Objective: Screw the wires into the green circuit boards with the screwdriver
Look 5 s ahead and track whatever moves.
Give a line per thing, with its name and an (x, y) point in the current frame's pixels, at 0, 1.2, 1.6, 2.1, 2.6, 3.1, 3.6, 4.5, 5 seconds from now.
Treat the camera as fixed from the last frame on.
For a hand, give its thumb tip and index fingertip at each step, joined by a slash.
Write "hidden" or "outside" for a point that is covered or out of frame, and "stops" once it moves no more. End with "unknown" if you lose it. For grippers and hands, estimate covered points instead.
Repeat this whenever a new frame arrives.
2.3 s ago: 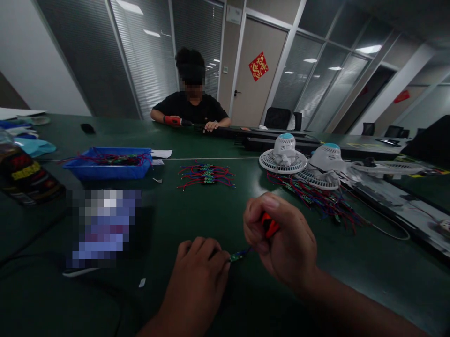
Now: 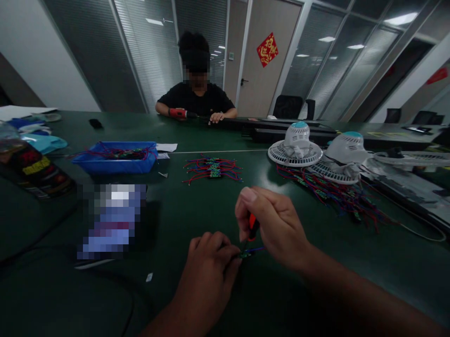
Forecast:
orange and black screwdriver: (252, 227) (253, 218) (254, 220) (256, 215) (257, 220) (259, 215) (258, 220) (257, 219) (258, 215)
right hand: (244, 189)/(244, 222) (243, 207)/(242, 201) (236, 206)/(249, 213) (244, 213)/(244, 205) (240, 205)/(249, 210) (247, 213)/(246, 204) (246, 209)/(248, 206) (245, 208)/(247, 206) (248, 216)/(247, 207)

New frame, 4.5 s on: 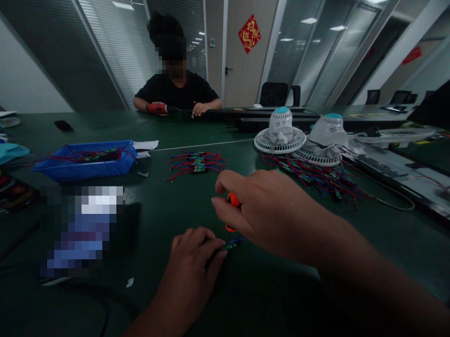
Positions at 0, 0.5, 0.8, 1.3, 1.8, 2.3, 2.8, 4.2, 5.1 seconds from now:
right hand: (218, 199)/(222, 198) (221, 208)/(222, 199) (205, 205)/(229, 208) (222, 206)/(225, 201) (210, 204)/(229, 208) (222, 208)/(221, 195) (221, 202)/(227, 202) (221, 207)/(224, 201) (219, 207)/(219, 190)

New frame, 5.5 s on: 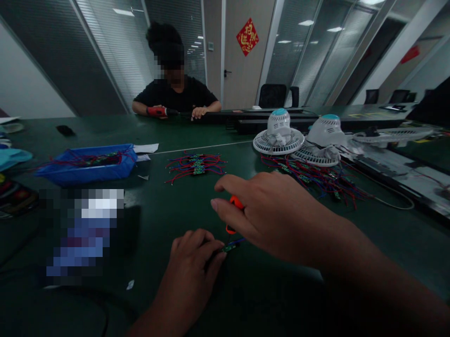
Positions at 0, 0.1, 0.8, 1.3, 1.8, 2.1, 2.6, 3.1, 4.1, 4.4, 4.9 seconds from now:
orange and black screwdriver: (233, 213) (233, 213) (234, 208) (234, 211) (233, 208) (234, 209) (236, 208) (239, 205) (248, 194) (248, 195) (228, 235)
green circuit board with red and blue wires: (228, 247) (228, 247) (227, 247) (227, 247) (227, 247) (227, 247) (228, 247) (227, 247) (226, 248) (225, 247) (214, 246)
left hand: (217, 254)/(227, 250) (217, 253)/(226, 249) (217, 252)/(227, 249) (217, 253)/(227, 249) (217, 253)/(226, 250) (218, 253)/(227, 249) (217, 253)/(226, 250) (218, 252)/(226, 249) (217, 253)/(224, 250) (215, 253)/(222, 247) (204, 253)/(211, 249)
right hand: (218, 201)/(222, 198) (220, 201)/(220, 192) (217, 208)/(219, 197) (222, 204)/(219, 187) (215, 209)/(218, 195) (220, 203)/(223, 192) (223, 209)/(222, 197) (228, 199)/(225, 189) (239, 183)/(249, 186) (237, 202)/(224, 201) (223, 251)/(218, 243)

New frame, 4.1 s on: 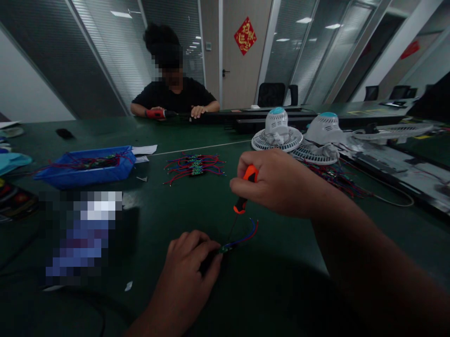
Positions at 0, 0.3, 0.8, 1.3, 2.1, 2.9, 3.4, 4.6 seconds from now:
orange and black screwdriver: (244, 194) (243, 195) (225, 235) (227, 238) (227, 241) (229, 238) (229, 239) hidden
green circuit board with red and blue wires: (224, 248) (223, 247) (211, 248) (213, 250) (217, 254) (216, 251) (217, 252) (207, 237)
left hand: (215, 253)/(222, 250) (213, 253)/(220, 247) (202, 253)/(209, 250) (205, 252)/(214, 248) (208, 256)/(217, 253) (208, 253)/(214, 252) (208, 255)/(214, 252) (199, 245)/(204, 229)
right hand: (234, 183)/(244, 186) (233, 202)/(220, 201) (221, 251)/(216, 243) (223, 255)/(217, 249) (227, 262)/(222, 253) (229, 257)/(222, 247) (227, 256)/(222, 248) (219, 237)/(218, 233)

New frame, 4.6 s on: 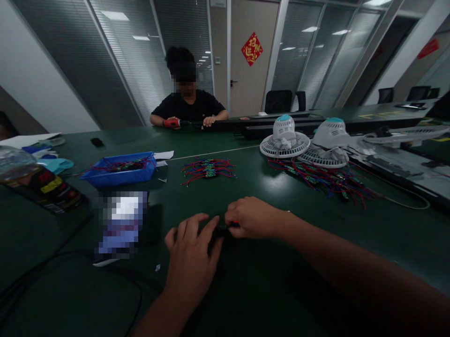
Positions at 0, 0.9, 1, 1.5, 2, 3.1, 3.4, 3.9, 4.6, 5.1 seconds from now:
orange and black screwdriver: hidden hidden hidden hidden hidden (248, 190) (241, 195) (230, 209) (228, 211) (233, 207)
green circuit board with red and blue wires: (222, 229) (209, 175) stops
green circuit board with red and blue wires: hidden hidden hidden hidden (277, 180) (237, 243) stops
left hand: (215, 236)/(219, 223) (221, 239)/(230, 230) (222, 239)/(230, 233) (223, 240)/(233, 236) (224, 242)/(234, 236) (234, 249)/(236, 244) (229, 245)/(236, 241) (229, 244)/(235, 244) stops
right hand: (232, 231)/(231, 228) (235, 170)/(234, 163) (253, 161)/(252, 154) unknown

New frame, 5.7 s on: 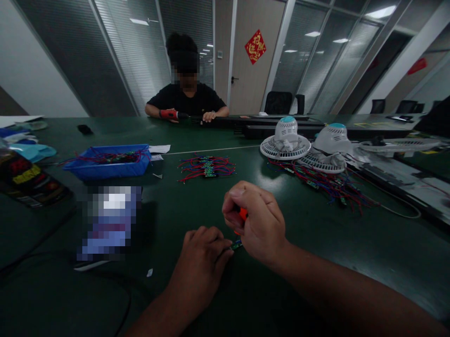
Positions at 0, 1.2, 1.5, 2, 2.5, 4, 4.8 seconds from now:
orange and black screwdriver: (243, 217) (239, 212) (240, 211) (239, 210) (240, 206) (242, 206) (240, 210)
right hand: (231, 191)/(230, 212) (225, 198)/(236, 206) (227, 199)/(235, 202) (229, 204)/(233, 200) (231, 208)/(231, 200) (232, 206)/(233, 201) (229, 205)/(229, 194)

